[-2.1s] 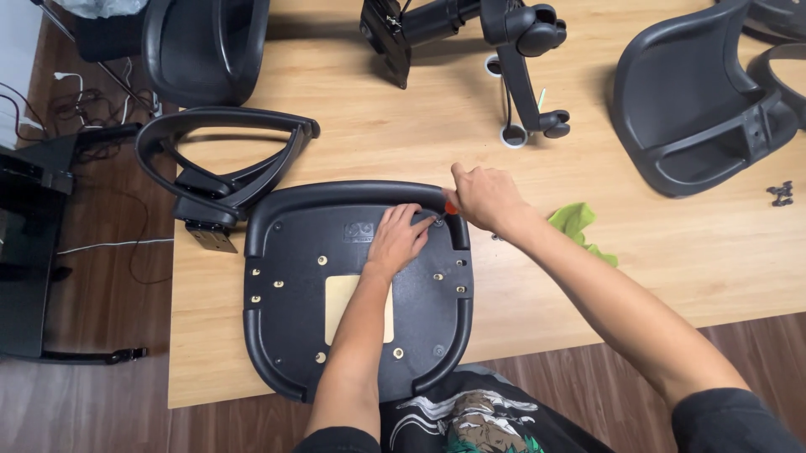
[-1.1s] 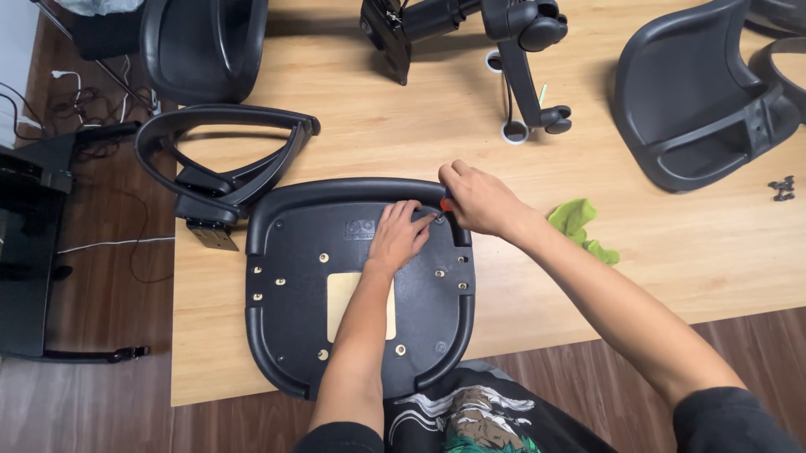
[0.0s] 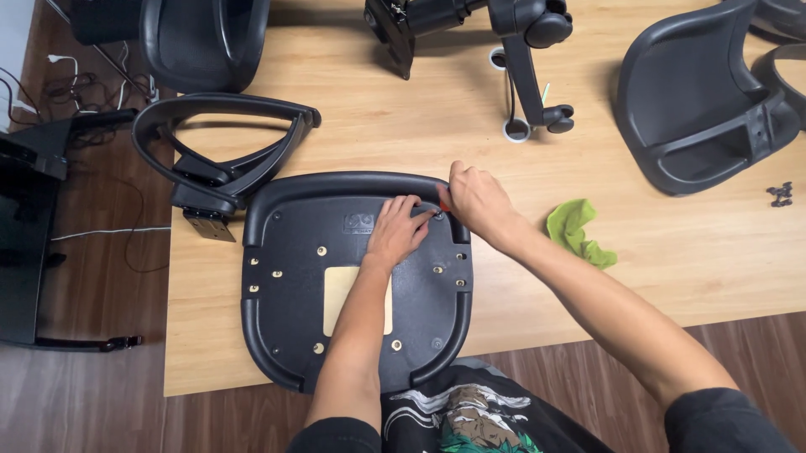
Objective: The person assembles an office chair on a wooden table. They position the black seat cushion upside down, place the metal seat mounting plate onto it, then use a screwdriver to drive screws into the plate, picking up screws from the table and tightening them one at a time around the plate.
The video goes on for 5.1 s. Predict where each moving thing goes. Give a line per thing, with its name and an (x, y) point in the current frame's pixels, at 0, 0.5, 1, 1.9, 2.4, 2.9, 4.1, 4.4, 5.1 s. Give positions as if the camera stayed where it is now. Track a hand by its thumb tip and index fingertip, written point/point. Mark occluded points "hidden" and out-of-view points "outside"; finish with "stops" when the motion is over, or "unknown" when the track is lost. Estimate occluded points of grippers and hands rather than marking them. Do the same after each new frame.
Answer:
orange and blue screwdriver: (446, 203) (447, 203) (450, 202) (448, 200) (454, 202) (449, 204) (514, 166) (498, 187) (503, 172)
left hand: (426, 226)/(433, 212) (426, 227)/(434, 211) (427, 225)/(434, 212) (427, 226)/(434, 210) (427, 225)/(435, 210) (428, 226)/(435, 212) (466, 181)/(467, 172) (453, 171)/(454, 168) (477, 151)/(475, 150)
right hand: (438, 191)/(458, 184) (448, 209)/(455, 183) (443, 183)/(470, 187) (449, 204)/(459, 171) (447, 185)/(478, 185) (442, 199)/(463, 181) (532, 178)/(538, 175) (513, 198)/(504, 195) (518, 184)/(508, 183)

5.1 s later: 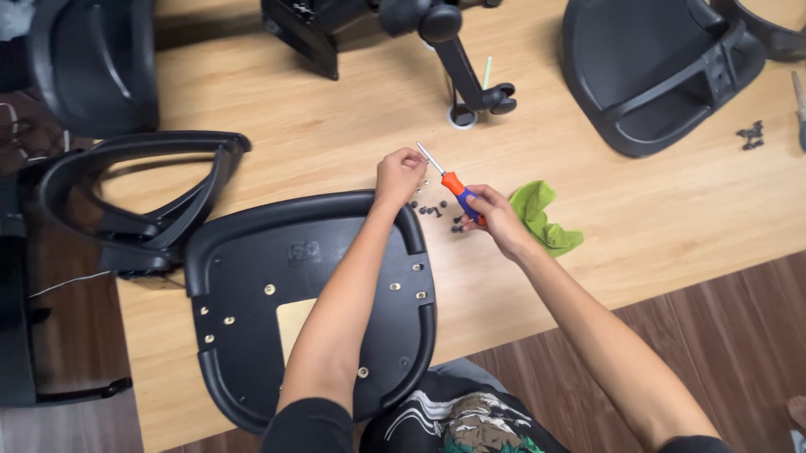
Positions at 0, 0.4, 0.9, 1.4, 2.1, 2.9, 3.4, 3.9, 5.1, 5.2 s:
orange and blue screwdriver: (453, 184) (415, 199) (307, 256) (262, 273) (233, 271) (181, 288) (178, 287) (171, 278) (200, 274) (206, 271)
small silver screw: (419, 160) (354, 182) (242, 250) (192, 272) (216, 265) (270, 251) (266, 256) (229, 270) (249, 266) (252, 265)
left hand: (424, 163)/(422, 162) (348, 183)/(350, 182) (239, 254)/(237, 250) (193, 274)/(194, 267) (208, 268)/(215, 262) (265, 252)/(276, 248) (266, 255)/(275, 252) (235, 280)/(234, 266) (256, 270)/(249, 255) (259, 270)/(252, 255)
right hand: (469, 196)/(461, 193) (438, 206)/(430, 199) (329, 259)/(320, 255) (281, 277)/(276, 271) (251, 283)/(249, 257) (197, 302)/(186, 282) (194, 301)/(180, 279) (181, 291)/(170, 269) (192, 265)/(184, 243) (186, 249)/(198, 234)

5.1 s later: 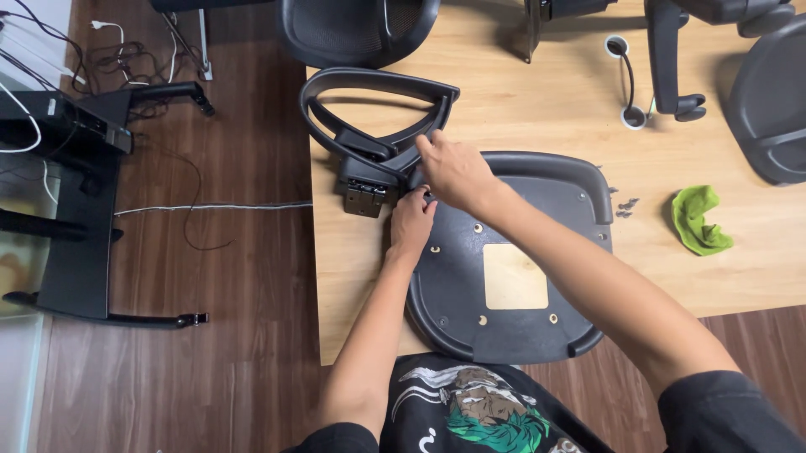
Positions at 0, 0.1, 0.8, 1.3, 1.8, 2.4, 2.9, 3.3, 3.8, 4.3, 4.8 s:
orange and blue screwdriver: (431, 184) (431, 183) (436, 177) (429, 175) (430, 168) (431, 171) (430, 172) (434, 172) (433, 166) (431, 170) (427, 171)
left hand: (435, 201)/(428, 187) (435, 202)/(428, 188) (438, 207)/(431, 186) (439, 182)/(429, 163) (432, 171)/(430, 155) (437, 172)/(437, 153) (443, 175)/(439, 164) (453, 176)/(438, 149) (445, 174)/(439, 139) (451, 175)/(441, 152) (446, 172)/(435, 155)
right hand: (426, 174)/(427, 151) (418, 159)/(435, 147) (439, 171)/(440, 140) (439, 176)/(439, 139) (435, 177)/(439, 145) (432, 166)/(445, 137) (423, 145)/(459, 149) (426, 158)/(451, 153) (438, 163)/(442, 150) (426, 151)/(463, 167) (420, 147)/(458, 160)

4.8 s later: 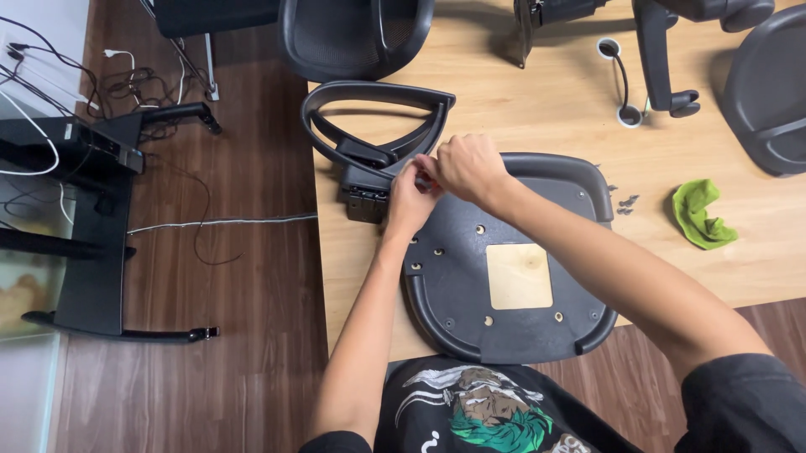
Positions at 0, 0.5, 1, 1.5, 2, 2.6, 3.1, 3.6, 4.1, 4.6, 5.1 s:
black seat cushion: (509, 258) (509, 258) (509, 258) (509, 258) (509, 258) (512, 257) (537, 255) (539, 250) (536, 244) (544, 228) (542, 225)
orange and blue screwdriver: (427, 182) (429, 180) (439, 181) (434, 184) (437, 188) (435, 185) (468, 180) (477, 171) (488, 168) (493, 162) (496, 162)
left hand: (446, 182)/(434, 166) (445, 181)/(434, 155) (440, 185)/(433, 176) (426, 216)/(400, 213) (425, 217)/(403, 206) (423, 215)/(400, 212) (444, 223)/(426, 208) (451, 199)/(428, 186) (446, 198)/(423, 182) (453, 187)/(427, 188) (449, 184)/(425, 185)
right hand: (419, 160)/(457, 171) (421, 169)/(448, 155) (425, 172)/(446, 160) (433, 190)/(432, 166) (442, 190)/(437, 164) (431, 176)/(442, 160) (457, 168)/(468, 154) (474, 162)/(488, 149) (490, 159)/(505, 148) (494, 152)/(510, 141) (502, 155)/(517, 146)

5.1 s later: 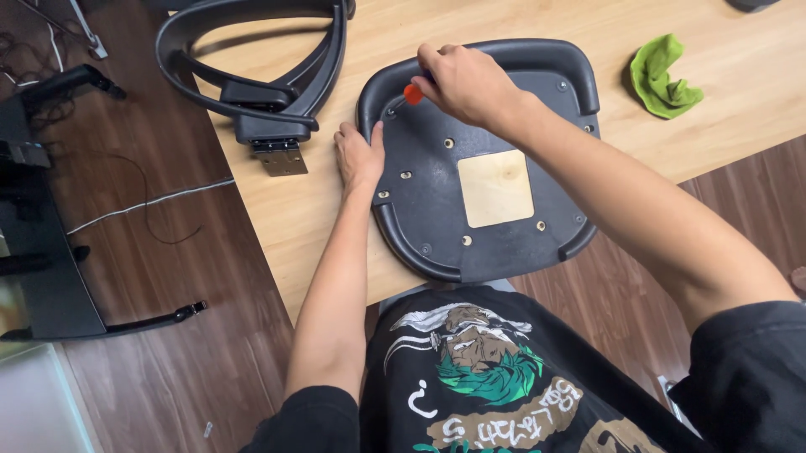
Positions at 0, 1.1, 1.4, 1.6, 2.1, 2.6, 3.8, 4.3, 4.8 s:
black seat cushion: (480, 160) (481, 175) (484, 183) (480, 188) (475, 188) (492, 115) (516, 105) (504, 94) (487, 153)
orange and blue screwdriver: (413, 93) (427, 74) (511, 49) (584, 87) (601, 99) (674, 49) (727, 34) (727, 10) (677, 40)
left hand: (380, 124)/(354, 130) (385, 153)/(354, 134) (387, 138)/(357, 111) (383, 136)/(358, 109) (388, 140)/(354, 124) (373, 105)/(322, 47) (367, 133)/(308, 60) (376, 132)/(291, 62) (353, 104)/(325, 87)
right hand: (417, 83)/(435, 66) (440, 67)/(453, 50) (527, 68)/(531, 57) (577, 106)/(577, 100) (573, 121)/(578, 122) (661, 70)/(634, 52) (668, 46)/(651, 45) (696, 26)/(667, 19) (651, 44)/(642, 47)

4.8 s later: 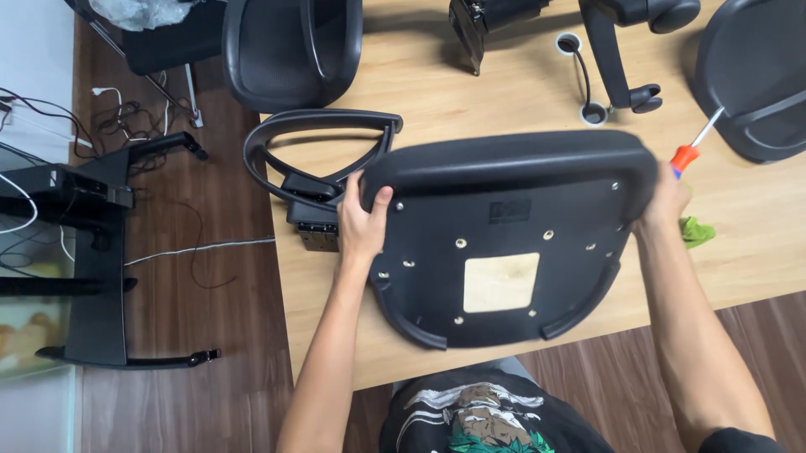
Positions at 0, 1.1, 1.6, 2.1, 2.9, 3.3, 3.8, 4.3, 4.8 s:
black seat cushion: (504, 237) (482, 274) (485, 275) (479, 277) stops
orange and blue screwdriver: (685, 156) (587, 183) (587, 179) (427, 214) (384, 215) (380, 218) stops
left hand: (392, 186)/(372, 168) (388, 201)/(379, 190) (382, 205)/(378, 194) (387, 230)/(382, 202) (391, 238)/(391, 213) stops
right hand: (661, 157)/(654, 158) (564, 205)/(579, 201) (569, 201)/(587, 201) (441, 224)/(438, 201) (400, 223)/(388, 202) (393, 223)/(383, 204) (394, 224)/(384, 204) (384, 218)/(382, 198) (380, 214)/(382, 196)

